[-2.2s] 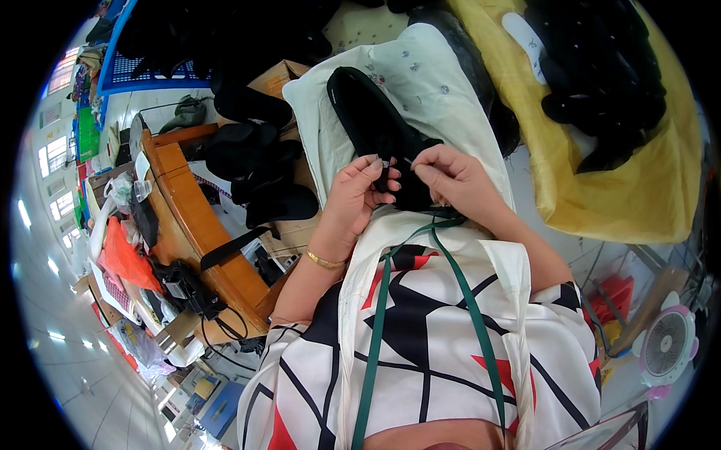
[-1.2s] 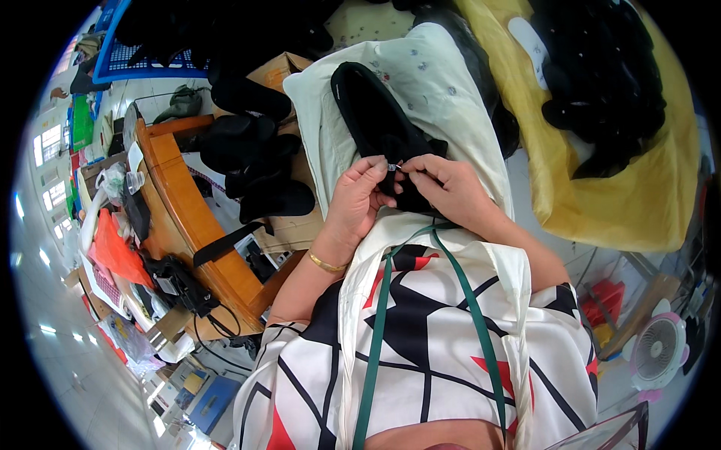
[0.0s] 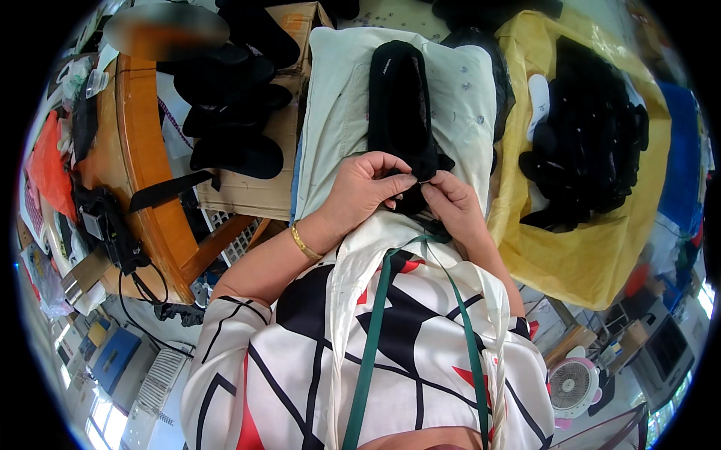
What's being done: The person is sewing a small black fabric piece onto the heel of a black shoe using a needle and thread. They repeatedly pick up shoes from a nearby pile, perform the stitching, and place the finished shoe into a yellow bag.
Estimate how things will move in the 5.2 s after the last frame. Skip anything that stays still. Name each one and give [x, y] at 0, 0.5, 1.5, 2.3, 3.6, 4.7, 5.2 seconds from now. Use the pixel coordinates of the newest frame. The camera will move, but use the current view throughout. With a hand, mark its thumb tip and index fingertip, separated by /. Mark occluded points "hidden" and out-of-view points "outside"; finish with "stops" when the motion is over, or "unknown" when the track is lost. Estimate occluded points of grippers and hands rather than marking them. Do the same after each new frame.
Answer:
black shoe: [400, 118] [400, 118] [396, 124] [394, 131] [396, 128] [393, 126] [391, 140]
small black fabric bow with gem: [421, 174] [422, 179] [393, 171] [391, 193] [385, 182] [385, 184] [378, 189]
sewing needle with thread: [422, 183] hidden hidden [433, 178] [389, 177] [371, 167] [385, 111]
left hand: [411, 180]/[410, 173] [414, 184]/[413, 178] [390, 177]/[389, 167] [365, 198]/[383, 186] [367, 191]/[380, 185] [371, 198]/[383, 184] [363, 189]/[377, 180]
right hand: [424, 188]/[418, 183] [418, 192]/[417, 169] [407, 167]/[409, 164] [443, 192]/[435, 201] [408, 189]/[400, 179] [389, 164]/[388, 157] [385, 118]/[384, 127]

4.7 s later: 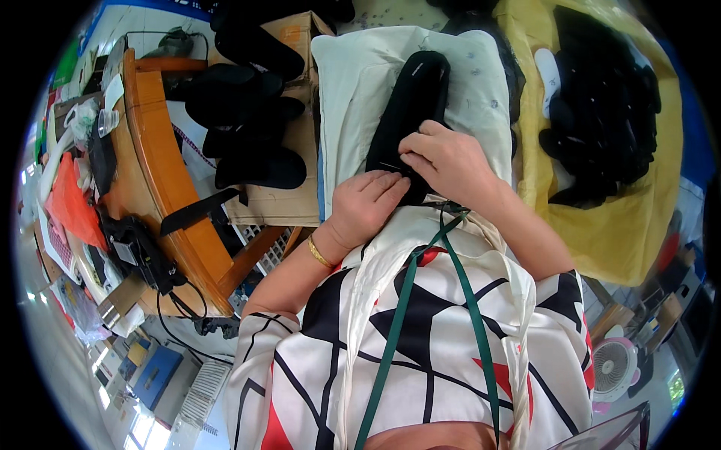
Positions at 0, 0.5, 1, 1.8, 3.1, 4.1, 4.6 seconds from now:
black shoe: [408, 121] [409, 136] [412, 125] [411, 123] [411, 121] [416, 117] [418, 110]
sewing needle with thread: [391, 165] [396, 109] [426, 118] [408, 178] [386, 161] [375, 153] hidden
left hand: [396, 196]/[406, 181] [387, 188]/[399, 178] [394, 184]/[399, 172] [383, 182]/[389, 172] [387, 189]/[394, 173] [382, 188]/[392, 176] [390, 187]/[398, 174]
right hand: [408, 160]/[407, 153] [397, 116]/[398, 124] [434, 128]/[427, 133] [422, 187]/[418, 180] [401, 162]/[410, 160] [384, 154]/[388, 153] [367, 149]/[378, 150]

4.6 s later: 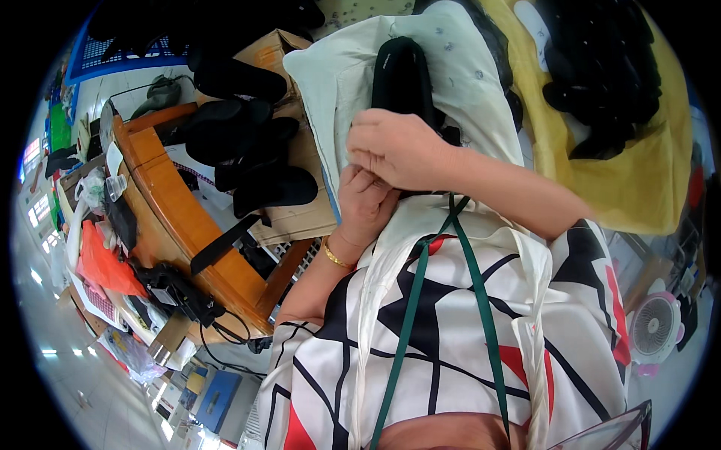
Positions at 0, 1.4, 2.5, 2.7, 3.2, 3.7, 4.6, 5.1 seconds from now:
black shoe: [403, 101] [403, 117] [404, 118] [406, 117] [360, 97] [353, 140] [370, 122] [373, 128]
small black fabric bow with gem: hidden [401, 179] [410, 169] [410, 165] [363, 142] [326, 115] [337, 92] [344, 112]
sewing needle with thread: hidden [372, 113] [417, 79] [421, 88] [401, 67] [362, 115] [371, 92] [390, 126]
left hand: [396, 185]/[399, 171] [384, 197]/[391, 177] [391, 170]/[380, 173] [404, 195]/[376, 198] [326, 151]/[306, 139] [305, 85]/[304, 69] [324, 75]/[322, 103] [331, 83]/[320, 109]
right hand: [359, 156]/[370, 154] [380, 112]/[384, 129] [429, 72]/[425, 75] [436, 79]/[429, 79] [420, 88]/[415, 87] [363, 138]/[384, 129] [363, 110]/[396, 110] [390, 135]/[413, 140]

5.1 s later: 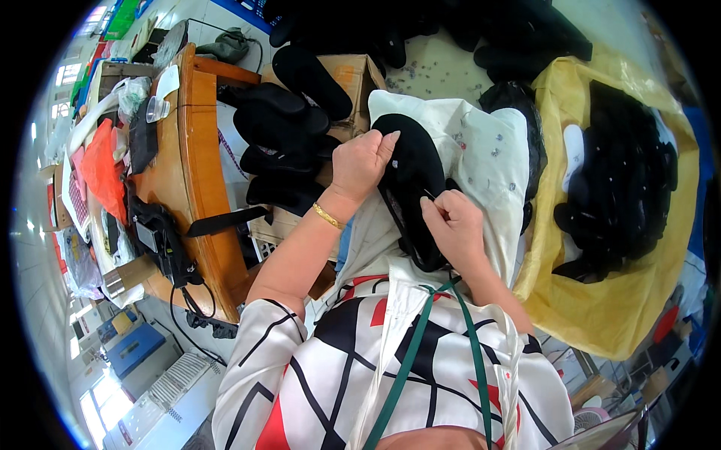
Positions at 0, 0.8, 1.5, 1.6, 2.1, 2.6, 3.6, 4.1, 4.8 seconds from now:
sewing needle with thread: [428, 195] [437, 183] [402, 161] [401, 161] [399, 162] [400, 161] [385, 140] [470, 121] [422, 141]
left hand: [398, 135]/[376, 150] [390, 150]/[378, 155] [388, 151]/[386, 156] [390, 149]/[378, 162] [386, 151]/[384, 156] [383, 150]/[383, 155] [392, 155]/[388, 162] [394, 153]/[380, 164] [398, 170]/[399, 142]
right hand: [425, 201]/[441, 214] [441, 189]/[438, 185] [416, 175]/[412, 173] [414, 173]/[412, 170] [411, 173]/[411, 167] [410, 168]/[411, 166] [395, 141]/[400, 136] [484, 105]/[471, 114] [422, 166]/[437, 167]

